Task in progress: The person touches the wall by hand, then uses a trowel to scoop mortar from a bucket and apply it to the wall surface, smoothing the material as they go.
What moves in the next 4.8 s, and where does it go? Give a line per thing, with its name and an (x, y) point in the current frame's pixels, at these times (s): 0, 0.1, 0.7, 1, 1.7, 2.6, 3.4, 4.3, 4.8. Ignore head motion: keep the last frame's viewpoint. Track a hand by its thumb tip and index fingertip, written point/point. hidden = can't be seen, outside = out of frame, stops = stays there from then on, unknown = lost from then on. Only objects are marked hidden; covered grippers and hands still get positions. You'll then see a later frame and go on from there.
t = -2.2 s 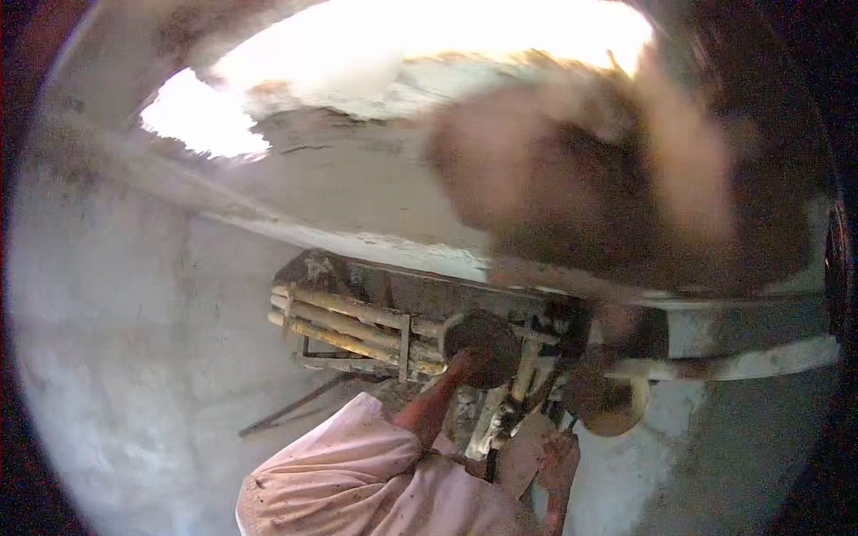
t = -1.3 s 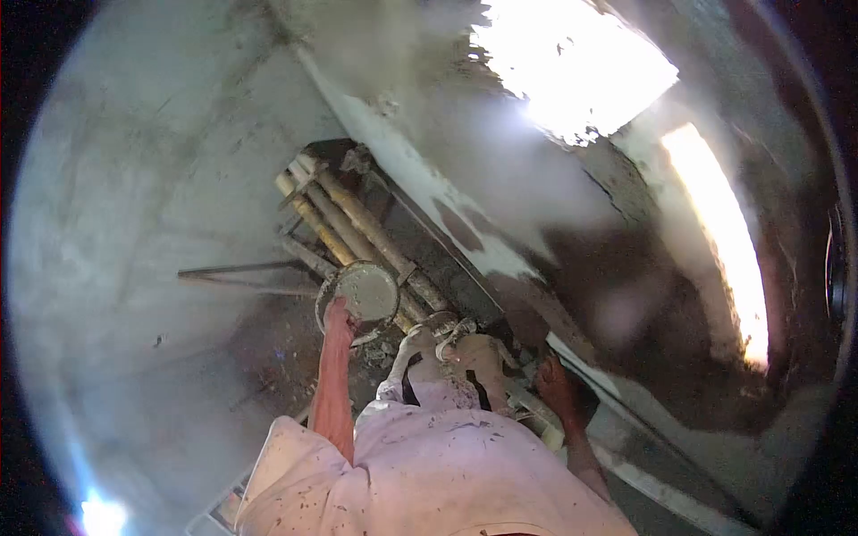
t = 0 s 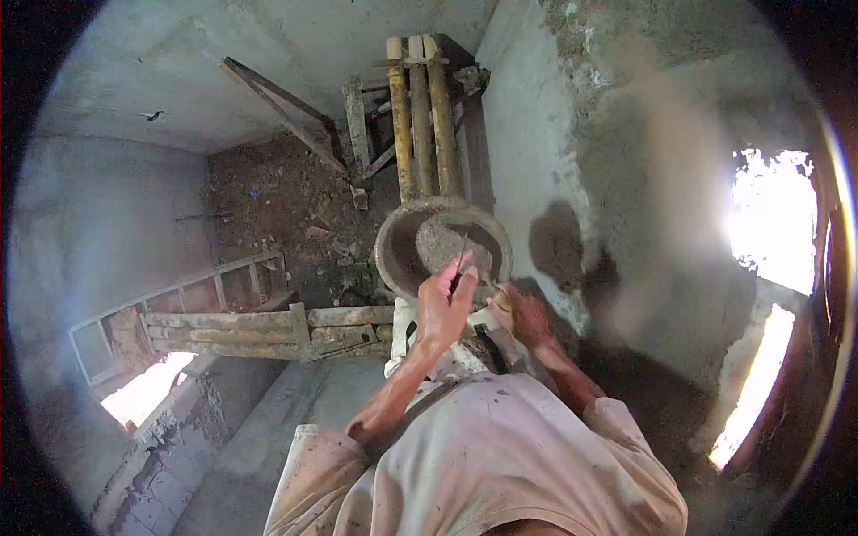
mortar bucket with wire handle: (440, 249) (443, 253) (392, 264) (358, 289) (406, 264) (411, 243) (387, 261) (417, 246) (346, 287)
wooden-handled trowel: (463, 261) (463, 263) (458, 273) (552, 197) (470, 256) (470, 257) (473, 249) (497, 257) (479, 250)
left hand: (474, 269)/(469, 249) (474, 270)/(468, 251) (366, 275)/(377, 270) (332, 291)/(341, 289) (396, 270)/(397, 260) (389, 259)/(388, 246) (365, 268)/(360, 257) (373, 254)/(387, 243) (320, 285)/(326, 275)
right hand: (490, 303)/(498, 284) (492, 299)/(500, 281) (524, 316)/(524, 287) (581, 236)/(575, 228) (508, 293)/(509, 277) (514, 294)/(520, 276) (517, 284)/(519, 269) (562, 307)/(568, 278) (742, 274)/(744, 251)

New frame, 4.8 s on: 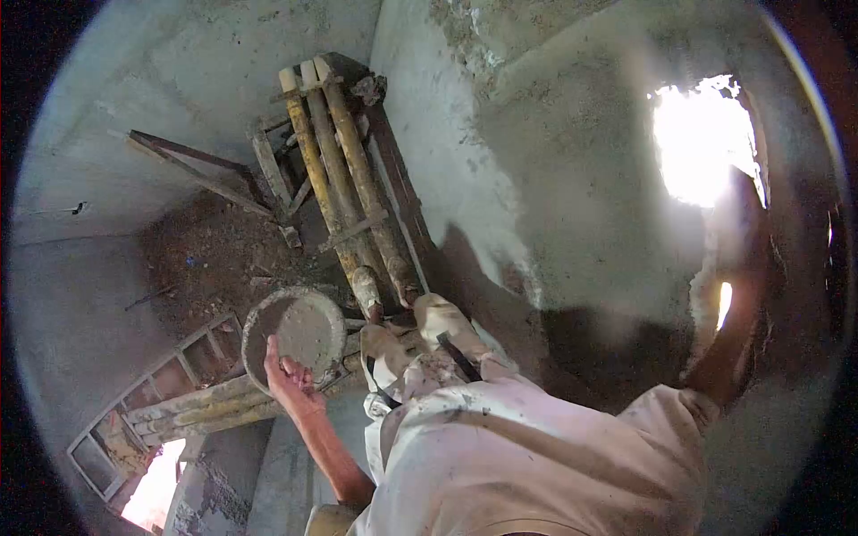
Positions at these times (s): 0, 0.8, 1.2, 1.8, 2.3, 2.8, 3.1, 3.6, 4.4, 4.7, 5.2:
mortar bucket with wire handle: (294, 340) (352, 299) (347, 290) (301, 328) (329, 310) (375, 287) (361, 282) (354, 281) (279, 344) (295, 348) (361, 290)
wooden-handled trowel: (408, 268) (390, 263) (388, 287) (629, 150) (414, 245) (449, 274) (406, 256) (396, 277) (711, 178) (706, 193) (420, 256)
left hand: (269, 347)/(272, 334) (396, 312)/(387, 285) (337, 306)/(339, 289) (272, 337)/(284, 329) (320, 336)/(312, 320) (398, 304)/(385, 282) (418, 295)/(398, 269) (378, 306)/(364, 280) (252, 363)/(257, 350) (266, 362)/(277, 356) (366, 315)/(351, 294)
right hand: (684, 219)/(681, 193) (420, 297)/(420, 282) (448, 308)/(448, 291) (640, 201)/(641, 199) (418, 285)/(425, 275) (503, 313)/(510, 296) (449, 282)/(443, 269) (444, 303)/(447, 285) (683, 149)/(675, 140) (687, 219)/(686, 180) (449, 283)/(446, 269)

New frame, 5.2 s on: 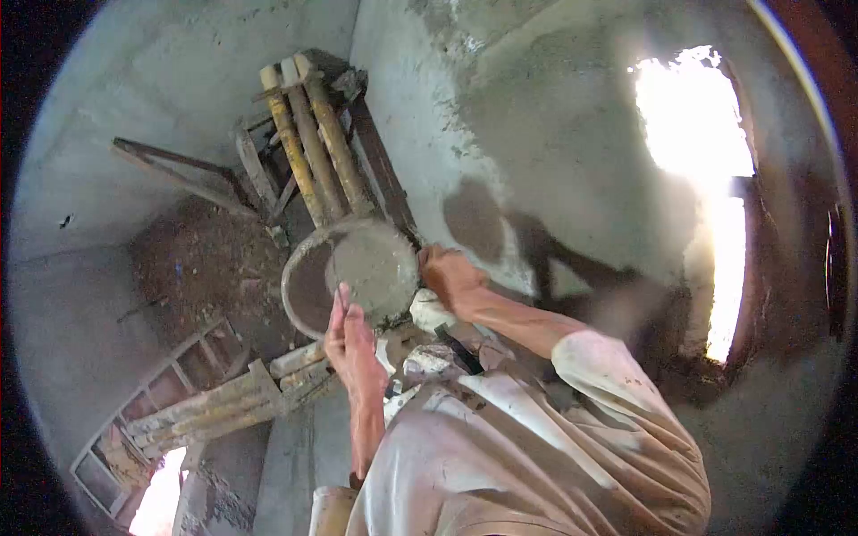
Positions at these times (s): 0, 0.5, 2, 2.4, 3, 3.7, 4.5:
mortar bucket with wire handle: (350, 276) (369, 269) (291, 320) (293, 276) (192, 165) (202, 155) (344, 170)
wooden-handled trowel: (409, 241) (411, 241) (549, 118) (385, 176) (278, 62) (196, 136) (301, 203)
left hand: (356, 301)/(340, 281) (391, 286)/(375, 264) (262, 340)/(262, 327) (269, 294)/(266, 275) (172, 186)/(181, 190) (191, 187)/(192, 212) (317, 155)/(320, 182)
right hand: (439, 267)/(436, 253) (453, 270)/(444, 254) (574, 188)/(584, 182) (390, 226)/(401, 215) (288, 103)/(300, 96) (235, 134)/(230, 131) (277, 171)/(273, 184)

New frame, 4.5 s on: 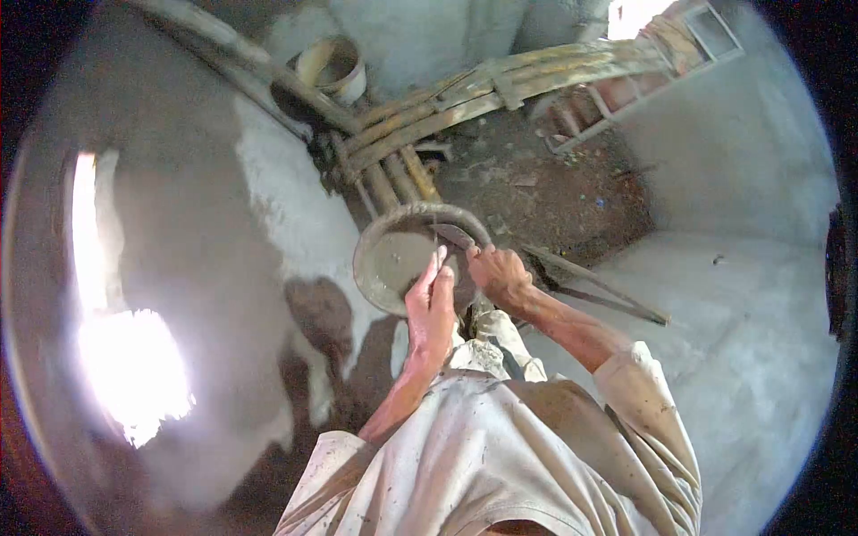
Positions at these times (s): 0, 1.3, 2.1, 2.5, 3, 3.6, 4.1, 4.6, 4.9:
mortar bucket with wire handle: (418, 260) (390, 372) (421, 431) (380, 447) (381, 444) (425, 384) (418, 412) (420, 420) (419, 423)
wooden-handled trowel: (457, 237) (471, 243) (373, 394) (396, 352) (374, 421) (352, 422) (358, 482) (367, 484) (448, 392)
left hand: (441, 270)/(438, 251) (373, 407)/(374, 397) (403, 457)/(403, 448) (382, 467)/(376, 450) (372, 447)/(371, 426) (411, 441)/(405, 429) (399, 450)/(403, 433) (409, 456)/(412, 460) (413, 464)/(398, 453)
right hand: (481, 264)/(484, 253) (481, 289)/(479, 283) (420, 406)/(412, 388) (431, 403)/(439, 380) (425, 466)/(415, 452) (408, 464)/(405, 450) (436, 482)/(409, 471) (434, 483)/(409, 473) (485, 423)/(485, 404)

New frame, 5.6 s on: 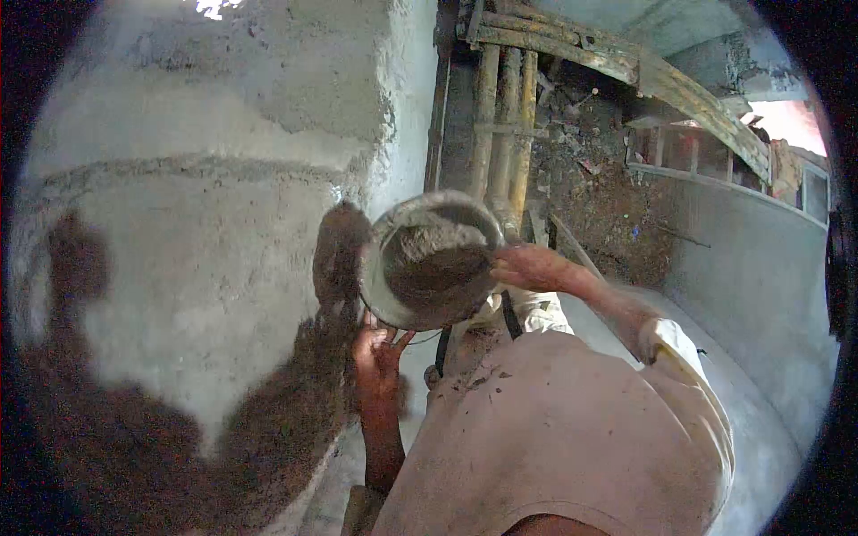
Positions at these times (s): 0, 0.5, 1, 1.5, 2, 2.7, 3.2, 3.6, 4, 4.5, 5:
mortar bucket with wire handle: (430, 261) (430, 233) (423, 228) (414, 222) (432, 215) (393, 276) (406, 273) (417, 247) (398, 268) (394, 285) (405, 274)
wooden-handled trowel: (453, 241) (523, 187) (328, 32) (466, 197) (482, 168) (235, 319) (429, 249) (441, 236) (502, 30) (369, 270) (425, 255)
left hand: (376, 327)/(377, 304) (377, 295)/(374, 300) (368, 299)/(372, 295) (366, 285)/(368, 284) (379, 275)/(385, 268) (354, 342)/(357, 344) (360, 327)/(364, 332) (361, 307)/(363, 309) (357, 324)/(359, 328) (368, 345)/(366, 344) (372, 338)/(361, 327)
right hand: (495, 271)/(501, 262) (554, 242)/(539, 249) (303, 86)/(325, 84) (502, 236)/(505, 224) (529, 221)/(509, 228) (316, 376)/(312, 344) (449, 281)/(452, 268) (487, 278)/(486, 289) (418, 112)/(447, 108) (420, 323)/(422, 303) (447, 281)/(446, 267)

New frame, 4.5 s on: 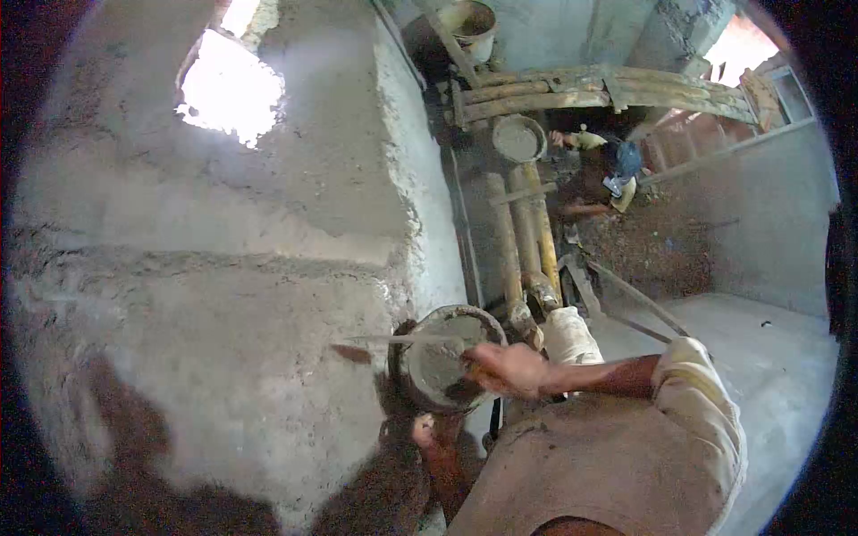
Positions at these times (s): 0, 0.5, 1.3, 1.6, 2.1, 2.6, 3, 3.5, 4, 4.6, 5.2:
mortar bucket with wire handle: (450, 358) (457, 343) (461, 277) (456, 272) (458, 254) (456, 223) (453, 266) (452, 299) (451, 294) (446, 268) (454, 242)
wooden-handled trowel: (422, 340) (473, 326) (531, 133) (336, 121) (476, 227) (482, 147) outside (478, 277) (362, 41) (342, 110) (327, 45)
left hand: (437, 415)/(435, 416) (438, 405)/(426, 398) (436, 329)/(437, 330) (427, 326)/(432, 322) (422, 309)/(427, 310) (423, 274)/(424, 283) (418, 323)/(421, 325) (426, 356)/(430, 359) (425, 357)/(427, 357) (424, 325)/(424, 323) (432, 307)/(435, 306)
right hand: (477, 375)/(475, 359) (498, 345)/(495, 332) (513, 172)/(522, 168) (336, 172)/(345, 170) (513, 247)/(511, 242) (523, 167)/(510, 183) (447, 30)/(461, 35) (510, 292)/(505, 278) (386, 40)/(382, 68) (386, 109)/(401, 134) (345, 44)/(361, 58)

